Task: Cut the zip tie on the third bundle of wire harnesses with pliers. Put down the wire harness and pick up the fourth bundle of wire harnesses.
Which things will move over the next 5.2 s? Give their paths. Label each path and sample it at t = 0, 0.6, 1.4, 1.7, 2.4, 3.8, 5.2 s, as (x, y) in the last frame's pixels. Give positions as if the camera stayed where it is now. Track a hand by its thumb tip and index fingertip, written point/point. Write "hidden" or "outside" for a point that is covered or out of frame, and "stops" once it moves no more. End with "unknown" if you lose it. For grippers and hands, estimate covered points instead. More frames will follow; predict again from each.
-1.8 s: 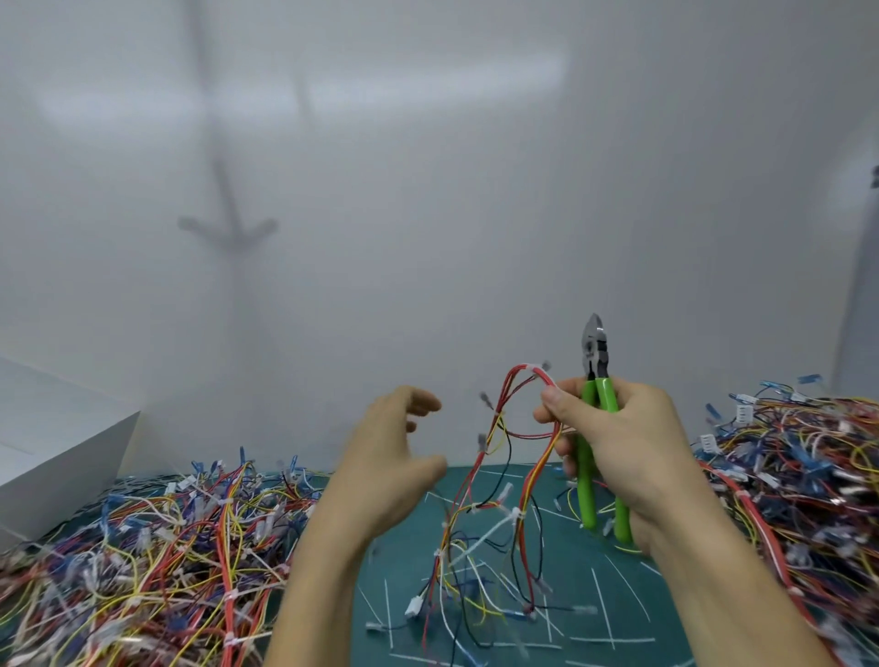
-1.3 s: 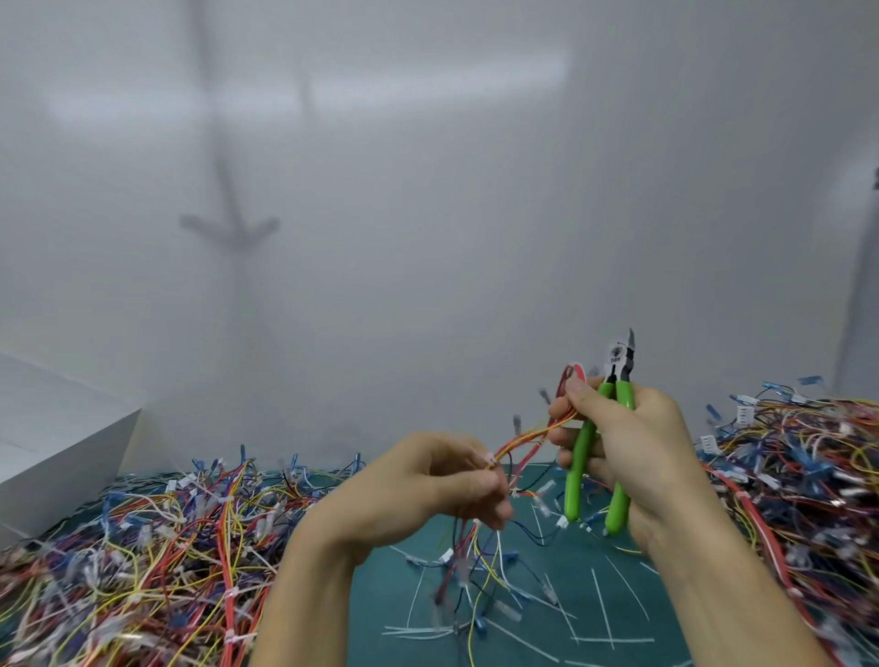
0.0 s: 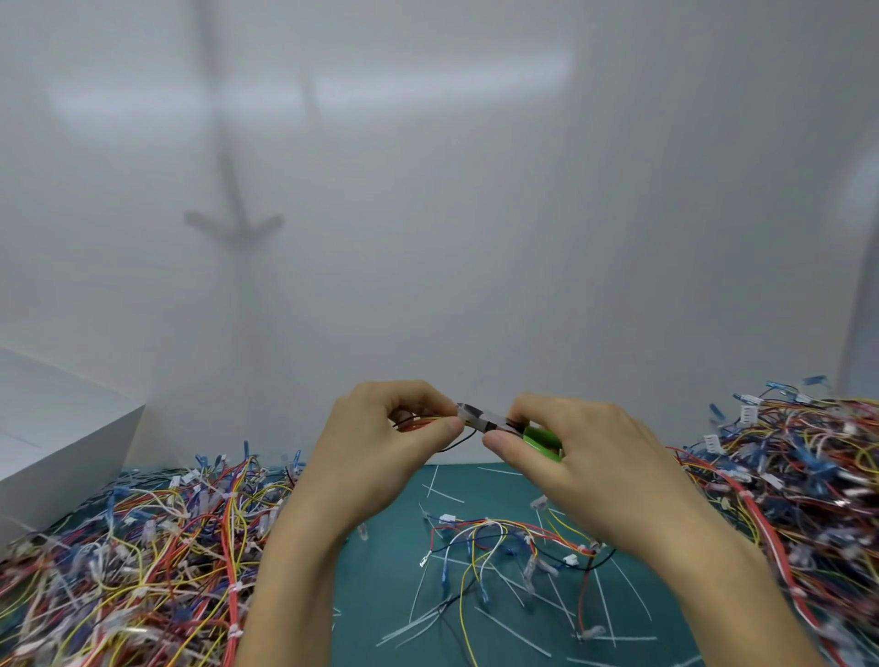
green-handled cutting pliers: (533, 437) (539, 443) (541, 447) (541, 447) (514, 423) (523, 519) (579, 586)
multicolored wire harness: (481, 481) (491, 478) (507, 477) (507, 476) (505, 461) (475, 499) (432, 446)
left hand: (460, 418)/(462, 425) (464, 420)/(462, 425) (462, 423)/(464, 427) (463, 422)/(469, 426) (452, 411)/(456, 415) (445, 418)/(460, 427) (457, 402)/(482, 420)
right hand: (491, 433)/(515, 427) (496, 438)/(518, 434) (495, 440)/(516, 441) (498, 438)/(518, 442) (501, 411)/(525, 454) (501, 541)/(490, 541) (539, 493)/(554, 492)

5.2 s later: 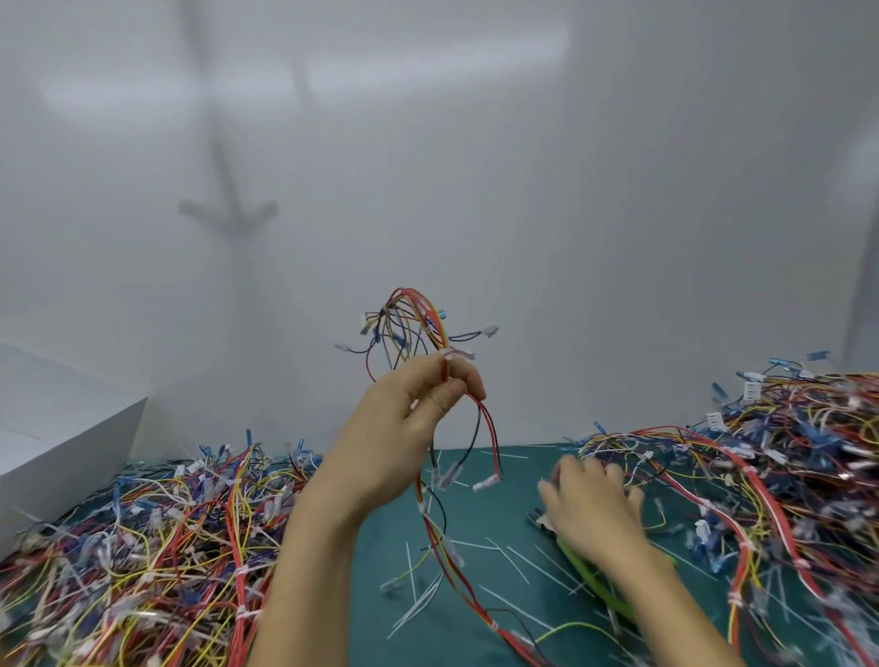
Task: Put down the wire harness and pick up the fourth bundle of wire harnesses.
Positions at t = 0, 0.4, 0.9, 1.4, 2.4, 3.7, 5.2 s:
green-handled cutting pliers: (584, 564) (590, 547) stops
multicolored wire harness: (433, 426) (528, 437) (526, 406) (506, 413) (567, 391) (563, 393) (510, 396)
left hand: (458, 381)/(483, 399) (538, 442)/(562, 447) (424, 356)/(411, 368) (415, 329)/(434, 324) (435, 394)/(444, 390) (433, 363)/(439, 357) (535, 390)/(522, 368)
right hand: (543, 473)/(557, 472) (532, 334)/(508, 364) (546, 321)/(528, 310) (514, 355)/(501, 366) (595, 314)/(584, 307) (587, 315)/(575, 307) (522, 325)/(512, 323)

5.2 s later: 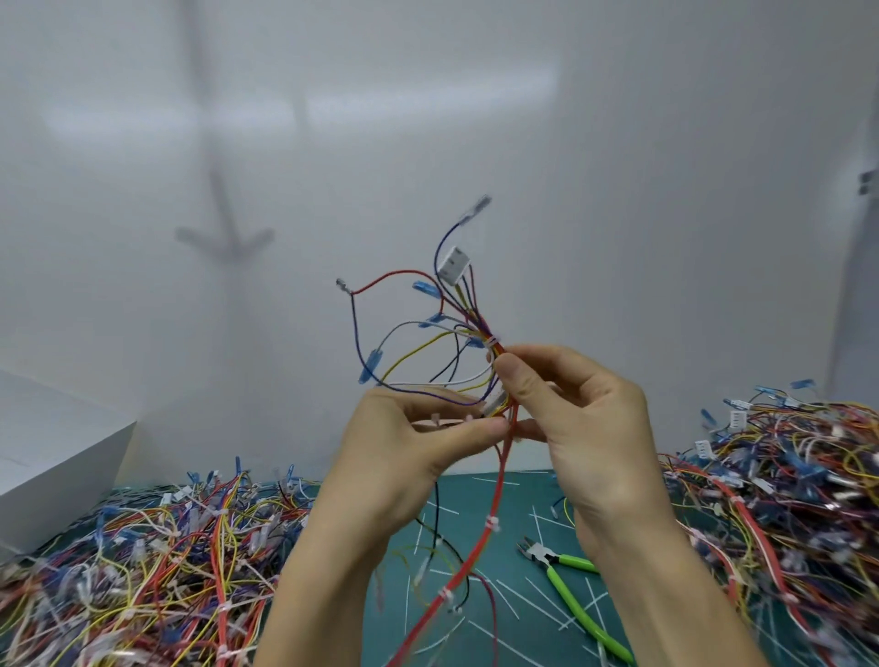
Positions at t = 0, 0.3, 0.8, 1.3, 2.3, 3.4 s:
multicolored wire harness: (494, 433) (446, 426) (468, 420) (501, 423) (530, 380) (514, 410)
left hand: (518, 427)/(507, 404) (453, 381)/(447, 372) (436, 372)/(445, 343) (499, 496)/(474, 411) (433, 481)/(431, 494) (400, 380)/(436, 398)
right hand: (505, 364)/(496, 361) (472, 409)/(471, 389) (484, 391)/(473, 383) (532, 373)/(517, 362) (586, 344)/(574, 324) (548, 364)/(533, 348)

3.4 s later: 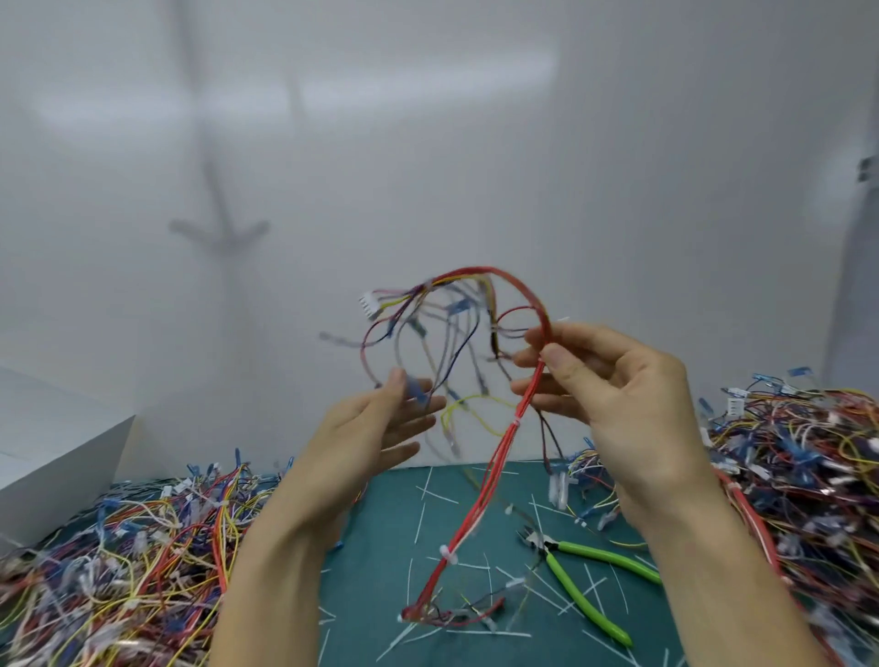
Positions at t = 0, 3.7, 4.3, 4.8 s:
multicolored wire harness: (218, 557) (218, 557) (257, 602) (277, 532)
left hand: (400, 370)/(436, 388) (420, 470)/(421, 478) (261, 494)/(247, 499) (310, 431)/(298, 447)
right hand: (547, 352)/(532, 336) (470, 396)/(459, 388) (459, 404)/(454, 399) (451, 415)/(448, 423)

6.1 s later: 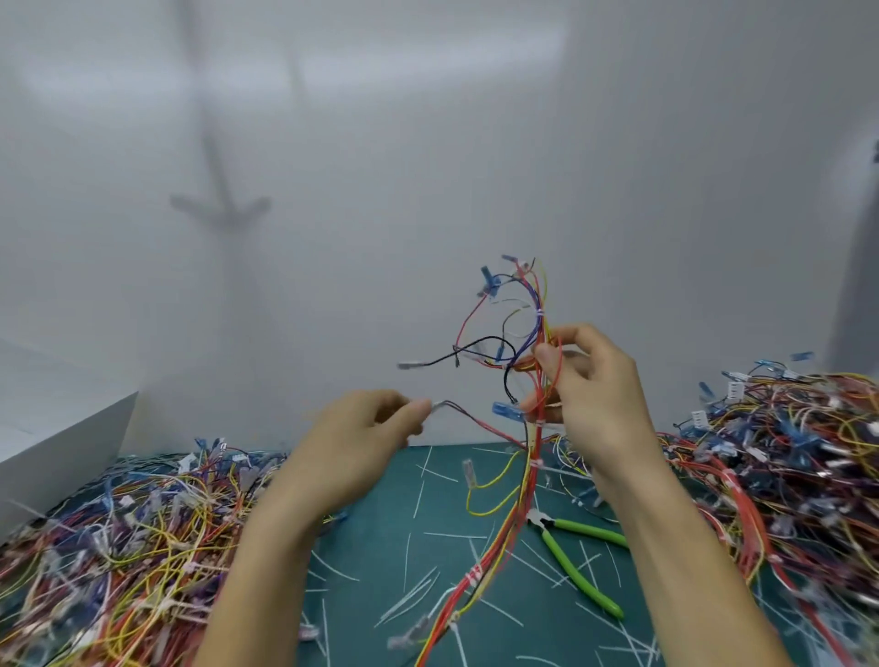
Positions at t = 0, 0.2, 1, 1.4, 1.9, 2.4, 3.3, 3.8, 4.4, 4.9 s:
multicolored wire harness: (527, 440) (559, 413) (525, 436) (457, 389) (434, 411) (511, 405) (521, 393) (496, 408) (510, 403) (520, 401)
left hand: (426, 397)/(427, 424) (494, 423)/(482, 403) (533, 449)/(542, 452) (423, 350)/(435, 344) (430, 367)/(453, 373) (485, 450)/(525, 451) (458, 326)/(455, 319) (447, 338)/(452, 337) (452, 340)/(459, 337) (438, 340)/(449, 315)
right hand: (542, 343)/(532, 349) (563, 321)/(554, 326) (520, 347)/(508, 342) (447, 411)/(448, 422) (488, 420)/(468, 358) (501, 352)/(496, 354) (540, 341)/(518, 341) (514, 357)/(489, 351) (535, 330)/(530, 314) (555, 319)/(552, 308)

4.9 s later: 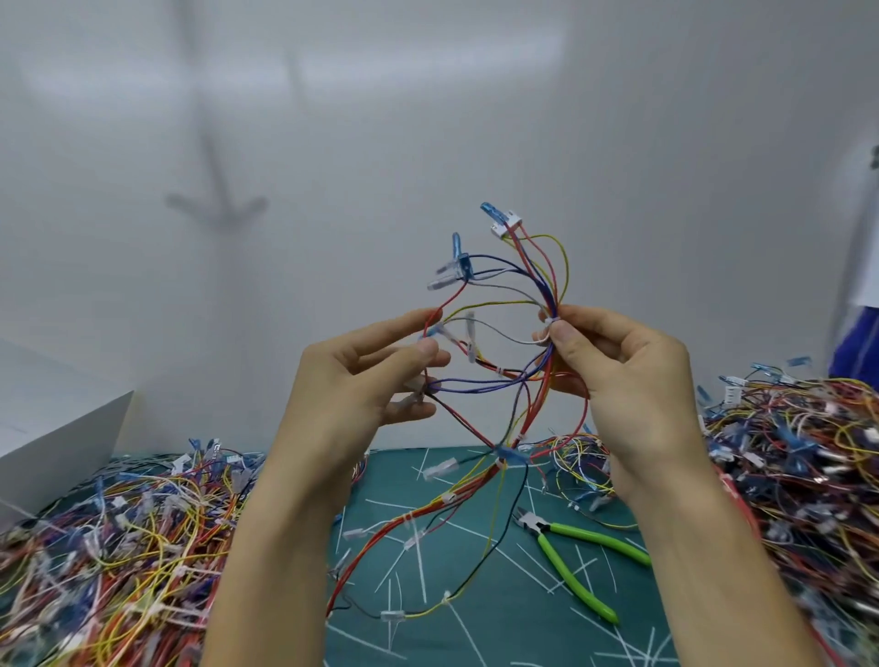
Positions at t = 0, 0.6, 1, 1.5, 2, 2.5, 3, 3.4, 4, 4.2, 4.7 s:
multicolored wire harness: (515, 406) (515, 402) (531, 401) (519, 401) (502, 414) (465, 402) (460, 395) (463, 387) (490, 387) (504, 382) (509, 395)
left hand: (434, 342)/(445, 317) (436, 347)/(444, 329) (452, 357)/(467, 385) (474, 378)/(493, 373) (473, 367)/(478, 364) (419, 340)/(428, 340) (389, 322)/(395, 323) (368, 315)/(380, 311) (408, 336)/(435, 337) (455, 373)/(472, 389) (501, 433)/(513, 422)
right hand: (552, 322)/(549, 312) (552, 319)/(548, 309) (559, 315)/(554, 305) (544, 318)/(535, 311) (527, 335)/(513, 330) (515, 352)/(522, 323) (489, 388)/(485, 382) (485, 368)/(486, 387) (511, 347)/(499, 344) (528, 332)/(522, 324) (533, 330)/(524, 320)

